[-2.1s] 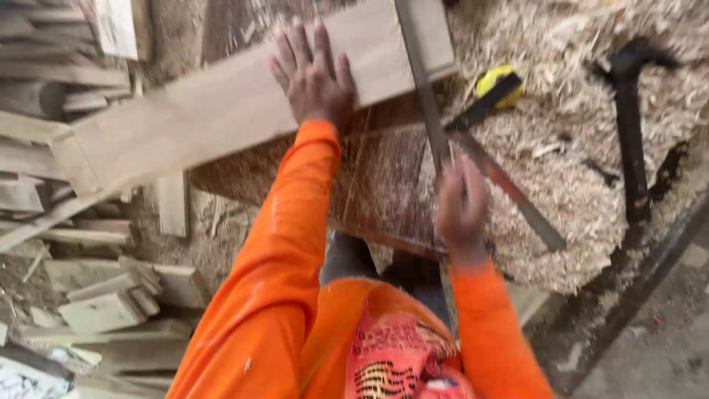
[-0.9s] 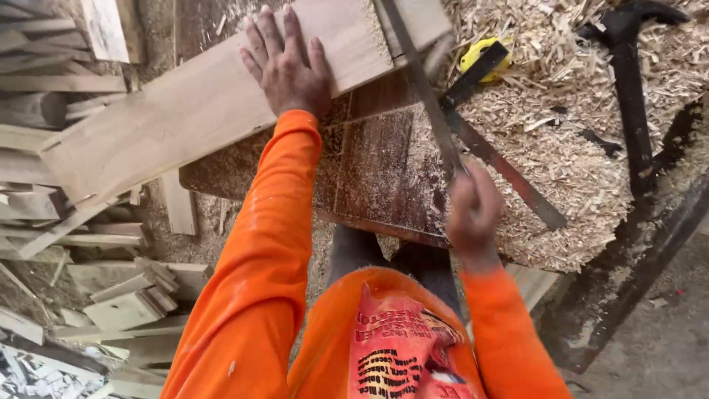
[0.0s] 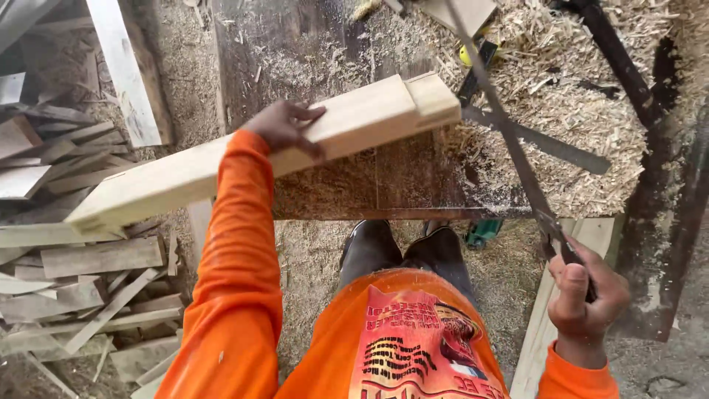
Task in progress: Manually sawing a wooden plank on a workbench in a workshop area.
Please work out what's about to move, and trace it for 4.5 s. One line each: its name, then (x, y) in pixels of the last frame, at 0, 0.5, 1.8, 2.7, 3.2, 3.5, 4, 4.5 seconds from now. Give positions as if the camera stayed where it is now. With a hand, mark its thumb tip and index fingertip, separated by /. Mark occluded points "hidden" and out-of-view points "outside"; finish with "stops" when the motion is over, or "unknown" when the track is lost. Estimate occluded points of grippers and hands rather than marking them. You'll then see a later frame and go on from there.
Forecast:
hand saw: (512, 139) (548, 140) (419, 70) (420, 69) (406, 37) (431, 74) (419, 60) (414, 53)
long pale wooden plank: (266, 155) (260, 126) hidden hidden hidden (270, 120) stops
left hand: (322, 158)/(321, 113) (310, 97)/(272, 101) unknown
right hand: (572, 262)/(559, 239) (588, 280)/(554, 285) (471, 101)/(465, 130) (464, 104)/(457, 129) (427, 47)/(427, 78) (475, 113)/(471, 134) (460, 97)/(461, 120) (459, 86)/(458, 111)

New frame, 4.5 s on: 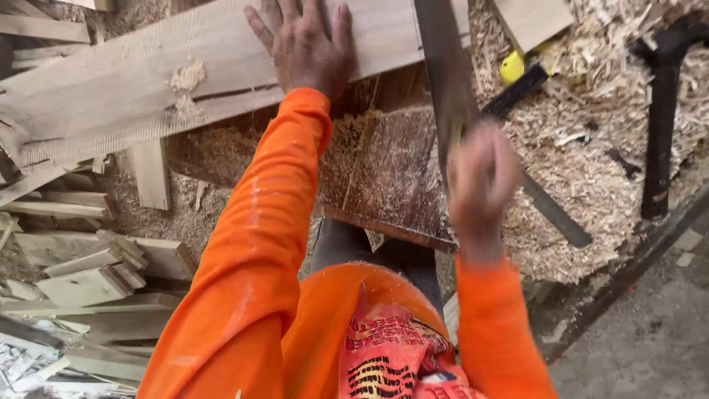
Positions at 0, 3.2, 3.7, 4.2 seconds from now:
hand saw: (445, 67) (444, 114) (437, 113) (428, 31)
long pale wooden plank: (227, 64) hidden (223, 78) hidden
right hand: (483, 138)/(469, 163) (476, 193)/(460, 208) (468, 189)/(449, 202) (482, 38)/(468, 72)

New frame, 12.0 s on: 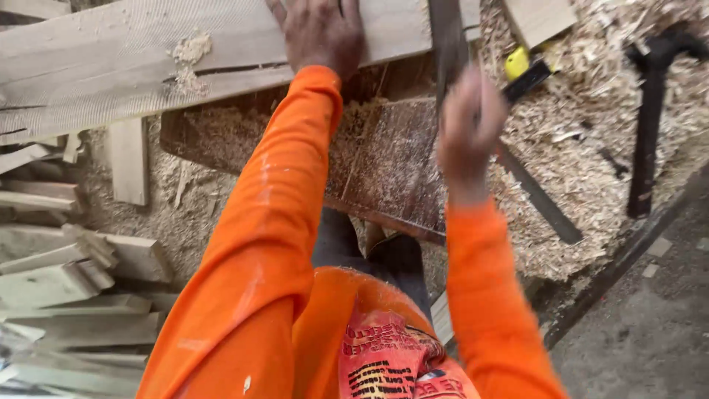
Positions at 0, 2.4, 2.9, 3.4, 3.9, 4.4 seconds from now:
hand saw: (448, 39) (445, 93) (449, 118) (444, 116) (444, 121) (438, 104)
right hand: (469, 82)/(458, 113) (474, 196)/(456, 195) (474, 213)/(471, 202) (480, 238)/(457, 240) (472, 243)/(468, 230) (471, 200)/(458, 208)

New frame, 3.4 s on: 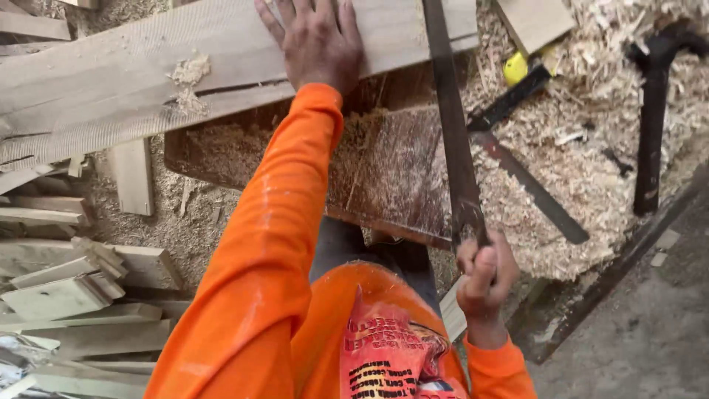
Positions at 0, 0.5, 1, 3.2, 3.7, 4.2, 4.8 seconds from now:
hand saw: (453, 127) (452, 129) (446, 115) (450, 83) (441, 53) (431, 18) (441, 58)
right hand: (494, 249)/(470, 250) (485, 251)/(480, 237) (483, 210)/(470, 218) (476, 158)/(471, 180) (467, 99)/(455, 118) (446, 32)/(443, 16) (464, 108)/(453, 131)

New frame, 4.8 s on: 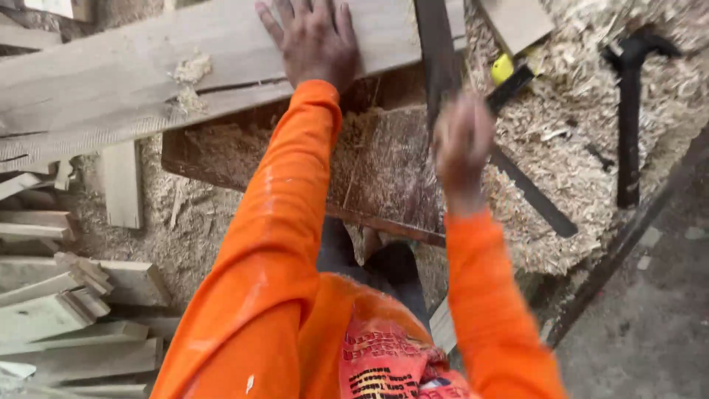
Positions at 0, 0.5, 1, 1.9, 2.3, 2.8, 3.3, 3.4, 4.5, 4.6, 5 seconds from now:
hand saw: (439, 55) (434, 28) (423, 2) (438, 102) outside (434, 97) (431, 44) (439, 107) (439, 125) (434, 107) (437, 100)
long pale wooden plank: (227, 60) (222, 54) (223, 64) (210, 50) (208, 62) (211, 62) (219, 59) (219, 59) (223, 65) (216, 58) (217, 58)
right hand: (462, 102)/(451, 126) (459, 71)/(445, 93) (438, 3)/(435, 15) (459, 203)/(470, 194) outside (471, 210)/(468, 198) (464, 141)/(455, 154) (475, 227)/(467, 216) (476, 235)/(465, 222) (472, 212)/(460, 204) (469, 204)/(468, 198)

